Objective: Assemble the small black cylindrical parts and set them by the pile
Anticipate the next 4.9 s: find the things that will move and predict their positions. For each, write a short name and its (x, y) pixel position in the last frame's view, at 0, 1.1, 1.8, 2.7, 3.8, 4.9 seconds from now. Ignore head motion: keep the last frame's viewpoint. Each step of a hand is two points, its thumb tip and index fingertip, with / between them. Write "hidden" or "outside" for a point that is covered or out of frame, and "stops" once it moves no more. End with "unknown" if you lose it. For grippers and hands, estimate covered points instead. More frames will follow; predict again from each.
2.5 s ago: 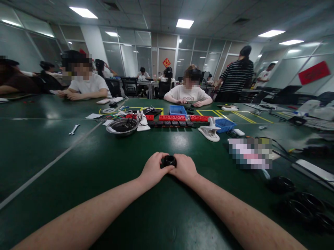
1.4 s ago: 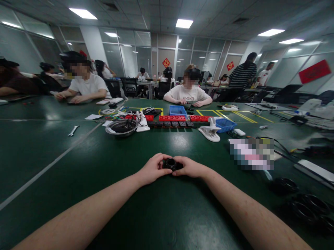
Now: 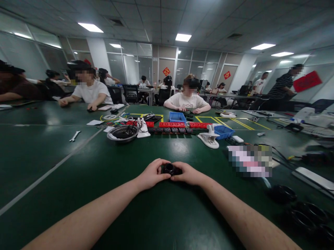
right hand: (172, 180)/(168, 171) (173, 179)/(168, 173) (167, 173)/(172, 169) (172, 179)/(168, 171) (172, 179)/(169, 171) (171, 182)/(167, 171)

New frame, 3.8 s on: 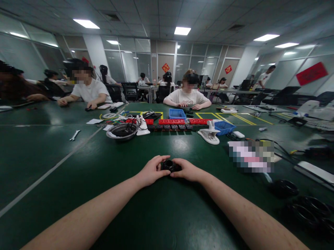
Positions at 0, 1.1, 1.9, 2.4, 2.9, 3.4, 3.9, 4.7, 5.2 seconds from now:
right hand: (171, 176)/(169, 168) (171, 178)/(167, 168) (173, 179)/(167, 169) (171, 179)/(170, 169) (168, 169)/(172, 165) (171, 178)/(166, 167) stops

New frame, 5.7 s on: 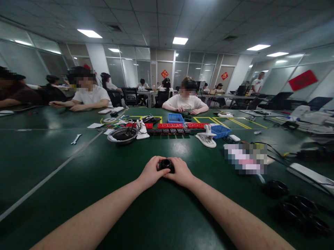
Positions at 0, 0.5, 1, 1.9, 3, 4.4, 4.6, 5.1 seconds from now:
left hand: (168, 169)/(166, 161) (168, 173)/(169, 163) (168, 173)/(168, 163) (169, 173)/(168, 163) (170, 177)/(170, 166) (170, 171)/(166, 163) (169, 170)/(167, 161) (169, 173)/(170, 163)
right hand: (165, 175)/(167, 163) (168, 178)/(166, 169) (169, 178)/(165, 170) (170, 177)/(168, 170) (171, 182)/(166, 172) (166, 174)/(171, 167) (166, 172)/(169, 165) (169, 179)/(167, 171)

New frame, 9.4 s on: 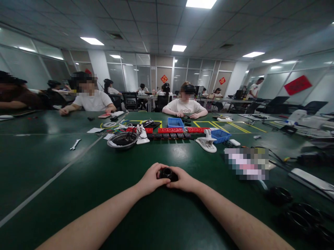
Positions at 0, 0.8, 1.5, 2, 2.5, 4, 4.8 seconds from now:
right hand: (167, 186)/(164, 173) (172, 186)/(168, 179) (165, 181)/(171, 174) (170, 188)/(166, 179) (170, 187)/(168, 180) (165, 185)/(167, 174) (171, 189)/(166, 181)

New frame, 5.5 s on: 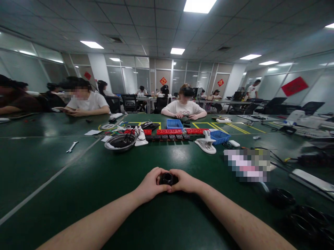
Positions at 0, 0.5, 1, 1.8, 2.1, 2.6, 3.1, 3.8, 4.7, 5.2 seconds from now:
left hand: (170, 188)/(169, 176) (169, 182)/(166, 172) (168, 186)/(169, 172) (168, 185)/(169, 172) (169, 186)/(170, 174) (169, 182)/(167, 172) (168, 185)/(170, 173) (168, 185)/(169, 173) (169, 182)/(166, 172) (169, 186)/(168, 175)
right hand: (168, 193)/(168, 181) (163, 185)/(168, 175) (167, 190)/(163, 180) (170, 189)/(163, 181) (169, 192)/(166, 179) (162, 190)/(165, 176) (169, 191)/(164, 182) (169, 190)/(164, 181) (163, 187)/(167, 175) (171, 191)/(165, 183)

